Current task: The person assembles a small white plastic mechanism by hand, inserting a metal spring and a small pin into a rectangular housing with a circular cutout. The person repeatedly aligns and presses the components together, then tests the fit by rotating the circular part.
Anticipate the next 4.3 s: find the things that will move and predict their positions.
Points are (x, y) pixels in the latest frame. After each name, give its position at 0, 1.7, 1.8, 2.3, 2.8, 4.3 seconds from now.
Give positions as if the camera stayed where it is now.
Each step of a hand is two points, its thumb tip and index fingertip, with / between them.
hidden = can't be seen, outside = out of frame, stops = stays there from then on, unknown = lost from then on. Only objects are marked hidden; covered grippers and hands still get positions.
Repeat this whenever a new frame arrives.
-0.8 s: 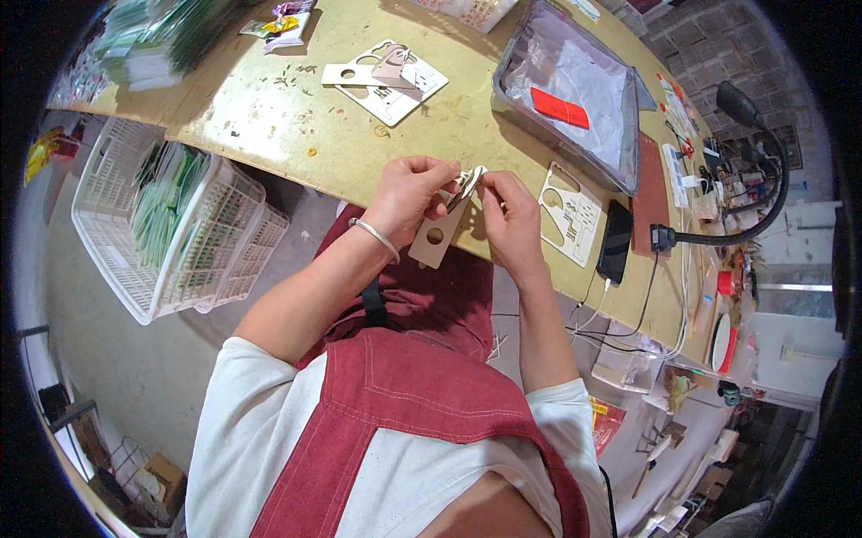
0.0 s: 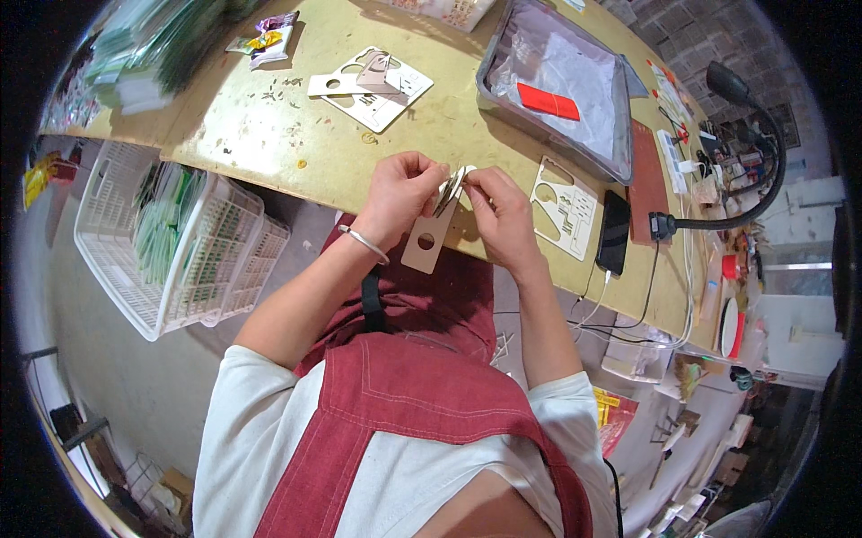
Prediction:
left hand: (448, 165)/(437, 180) (403, 197)/(411, 178) (399, 189)/(407, 171) (389, 184)/(400, 165) (390, 184)/(400, 165) (381, 204)/(392, 186)
right hand: (469, 189)/(469, 182) outside unknown

